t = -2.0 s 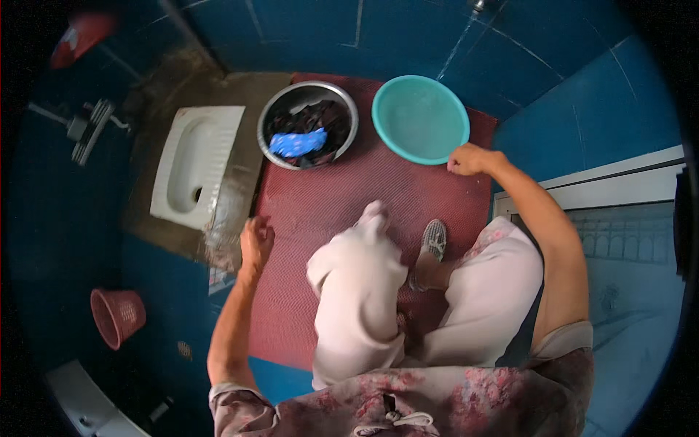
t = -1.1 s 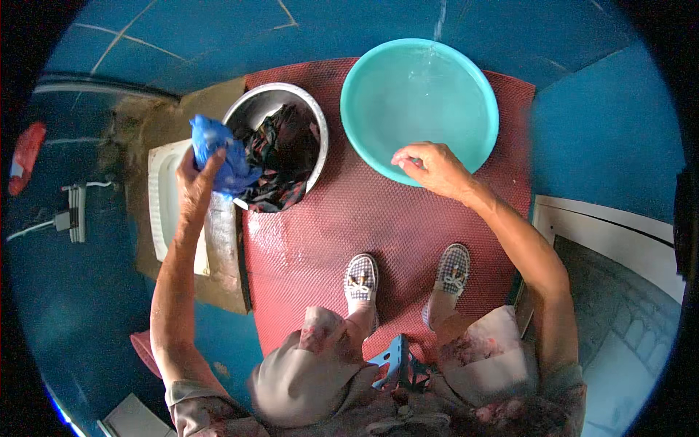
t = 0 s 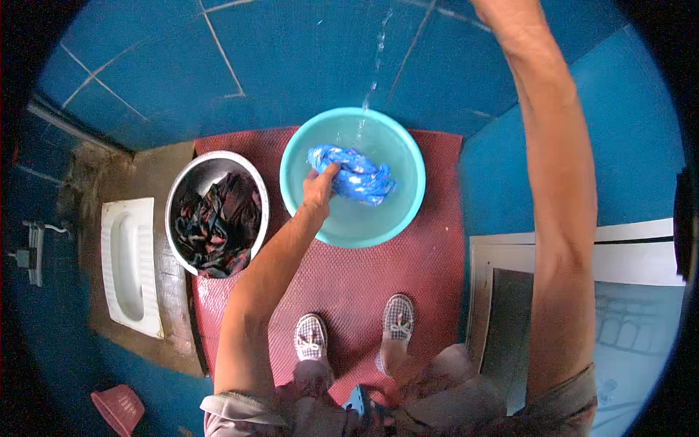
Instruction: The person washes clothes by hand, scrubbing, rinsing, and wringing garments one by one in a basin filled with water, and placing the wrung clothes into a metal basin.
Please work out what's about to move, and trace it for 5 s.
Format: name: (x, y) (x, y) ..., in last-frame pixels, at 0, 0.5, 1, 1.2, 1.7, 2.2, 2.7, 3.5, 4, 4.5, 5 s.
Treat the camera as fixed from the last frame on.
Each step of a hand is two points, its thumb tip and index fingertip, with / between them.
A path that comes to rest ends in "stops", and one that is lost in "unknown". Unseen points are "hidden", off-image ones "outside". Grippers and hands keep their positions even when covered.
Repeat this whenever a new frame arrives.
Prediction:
blue patterned garment: (354, 175) (354, 174) (351, 185) (343, 169) (321, 182) (312, 162) (329, 185) (343, 183) (323, 167) (328, 181) (340, 176)
left hand: (337, 166)/(330, 166) (348, 176)/(339, 168) (327, 187)/(326, 159) (327, 178)/(308, 151) (296, 145)/(323, 148) (324, 164)/(328, 161) (325, 169)/(314, 161) (313, 157)/(340, 169) (285, 176)/(306, 173) (313, 160)/(329, 162) (327, 191)/(311, 157)
right hand: outside (376, 173)/(377, 156) (369, 182)/(379, 170) (374, 177)/(380, 154) (333, 175)/(318, 167) (297, 172)/(299, 161) (349, 161)/(360, 161) (355, 160)/(348, 159) (269, 204)/(280, 189) (341, 158)/(348, 161) (356, 173)/(368, 155)

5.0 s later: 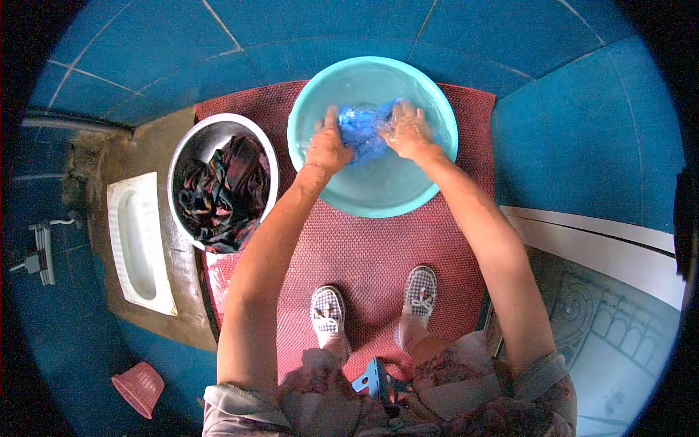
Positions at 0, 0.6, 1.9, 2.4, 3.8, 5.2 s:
blue patterned garment: (366, 129) (386, 129) (369, 142) (397, 124) (383, 130) (371, 128)
left hand: (351, 146)/(332, 108) (349, 130)/(345, 110) (336, 147)/(331, 129) (343, 133)/(337, 121) (351, 129)/(340, 123) (354, 142)/(346, 125)
right hand: (384, 126)/(397, 106) (411, 117)/(403, 108) (421, 152)/(400, 135) (459, 108)/(444, 102) (371, 148)/(386, 138) (385, 145)/(387, 118)

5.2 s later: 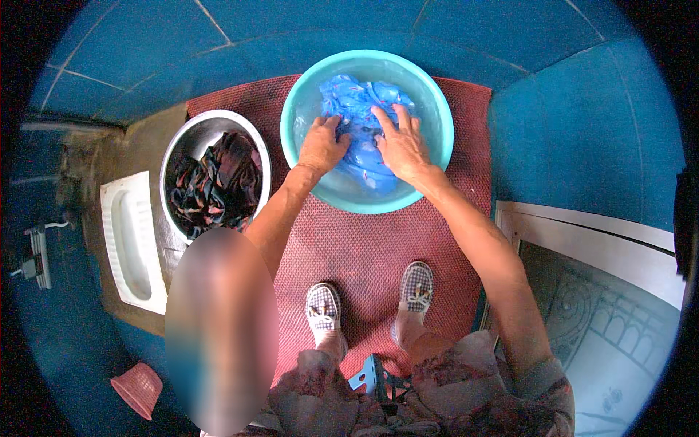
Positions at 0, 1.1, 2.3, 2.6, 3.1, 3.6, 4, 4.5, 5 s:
blue patterned garment: (364, 122) (359, 117) (344, 135) (344, 135) (344, 135) (357, 130) (357, 124) (365, 133) (352, 121)
left hand: (346, 136)/(338, 119) (333, 141)/(335, 143) (247, 103)/(273, 96) (251, 93)/(280, 80) (279, 106)/(256, 90) (350, 156)/(339, 135) (316, 118)/(318, 114) (342, 120)/(339, 109) (300, 58)/(298, 62)
right hand: (378, 140)/(380, 112) (357, 162)/(348, 153) (339, 88)/(334, 89) (275, 72)/(272, 82) (387, 116)/(384, 109) (390, 137)/(387, 110) (429, 80)/(423, 78) (386, 123)/(394, 97) (405, 83)/(402, 67)

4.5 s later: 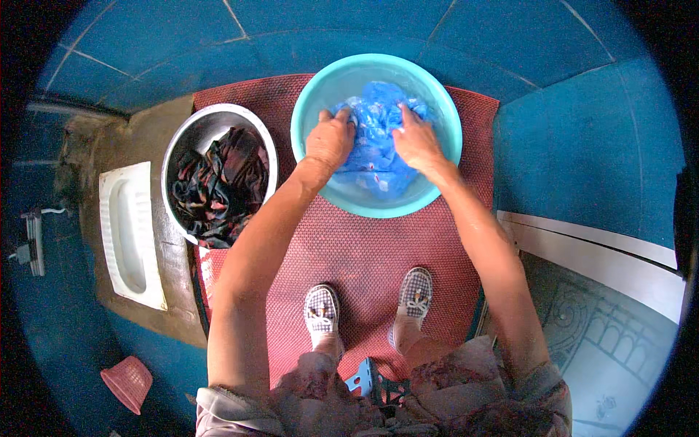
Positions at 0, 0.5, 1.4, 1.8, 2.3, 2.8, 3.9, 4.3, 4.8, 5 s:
blue patterned garment: (377, 138) (374, 125) (394, 37) (445, 68) (508, 119) (406, 151) (384, 126) (411, 108) (398, 88) (398, 130)
left hand: (350, 123)/(347, 111) (316, 57)/(313, 61) (398, 131)/(358, 68) (380, 64)/(372, 50) (523, 17)/(489, 7) (429, 94)/(445, 45) (388, 155)/(357, 99) (372, 105)/(360, 79) (414, 95)/(390, 77) (405, 104)/(408, 82)
right hand: (394, 128)/(403, 103) (417, 90)/(414, 74) unknown

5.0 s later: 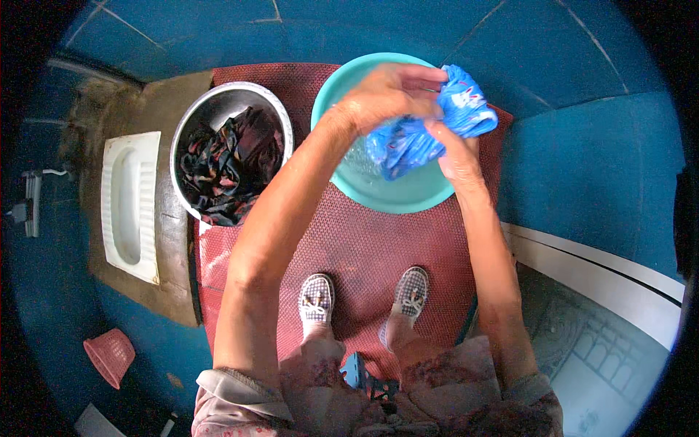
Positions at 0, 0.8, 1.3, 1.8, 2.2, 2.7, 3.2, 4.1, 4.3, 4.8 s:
blue patterned garment: (433, 129) (434, 133) (419, 153) (410, 139) (408, 129) (391, 134) (411, 134) (415, 181) (407, 182) (267, 232)
left hand: (434, 108)/(438, 88) (421, 114)/(446, 125) (438, 145)/(431, 148) (418, 144)/(403, 137) (384, 102)/(411, 126) (375, 102)/(386, 105) (427, 136)/(416, 121) (436, 243)/(443, 233) (426, 235)/(426, 229) (285, 223)/(278, 220)
right hand: (431, 122)/(439, 99) (492, 104)/(453, 99) (432, 100)/(432, 100) (407, 116)/(425, 106) (406, 103)/(413, 94) (408, 155)/(410, 146) (418, 124)/(403, 122) (384, 159)/(389, 173) (377, 160)/(379, 174) (250, 165)/(247, 142)

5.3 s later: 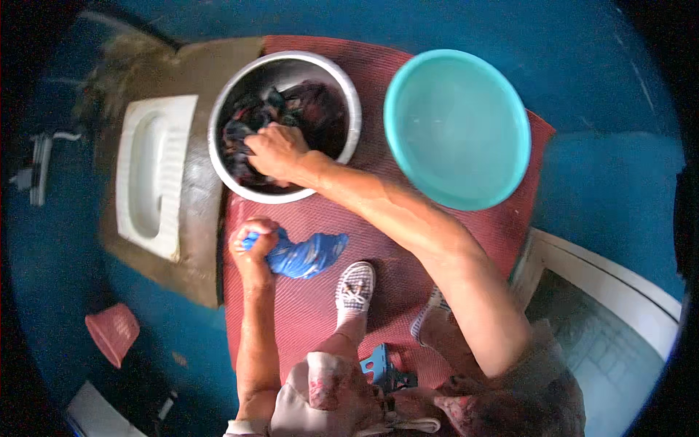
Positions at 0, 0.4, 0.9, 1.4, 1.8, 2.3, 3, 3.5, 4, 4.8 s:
blue patterned garment: (299, 253) (327, 248) (340, 240) (340, 241) (337, 243) (333, 241) (185, 326) (150, 419) (138, 410) (203, 351)
black floral garment: (262, 133) (291, 68) (485, 126) (474, 125) (456, 126) (455, 126) (462, 145) stops
left hand: (273, 239)/(268, 232) (288, 229)/(283, 218) (302, 220)/(296, 212) (304, 223)/(299, 213) (302, 223)/(296, 215) (297, 225)/(293, 215) (164, 343)/(166, 329) outside/(136, 434) (121, 430)/(119, 426) (149, 355)/(150, 351)
right hand: (251, 153)/(259, 150) outside/(323, 0) (501, 109)/(501, 98) (459, 149)/(456, 109) (448, 142)/(451, 117) (449, 133)/(449, 127) (508, 132)/(509, 127) (438, 211)/(430, 203) (411, 214)/(401, 211) (449, 182)/(438, 181)

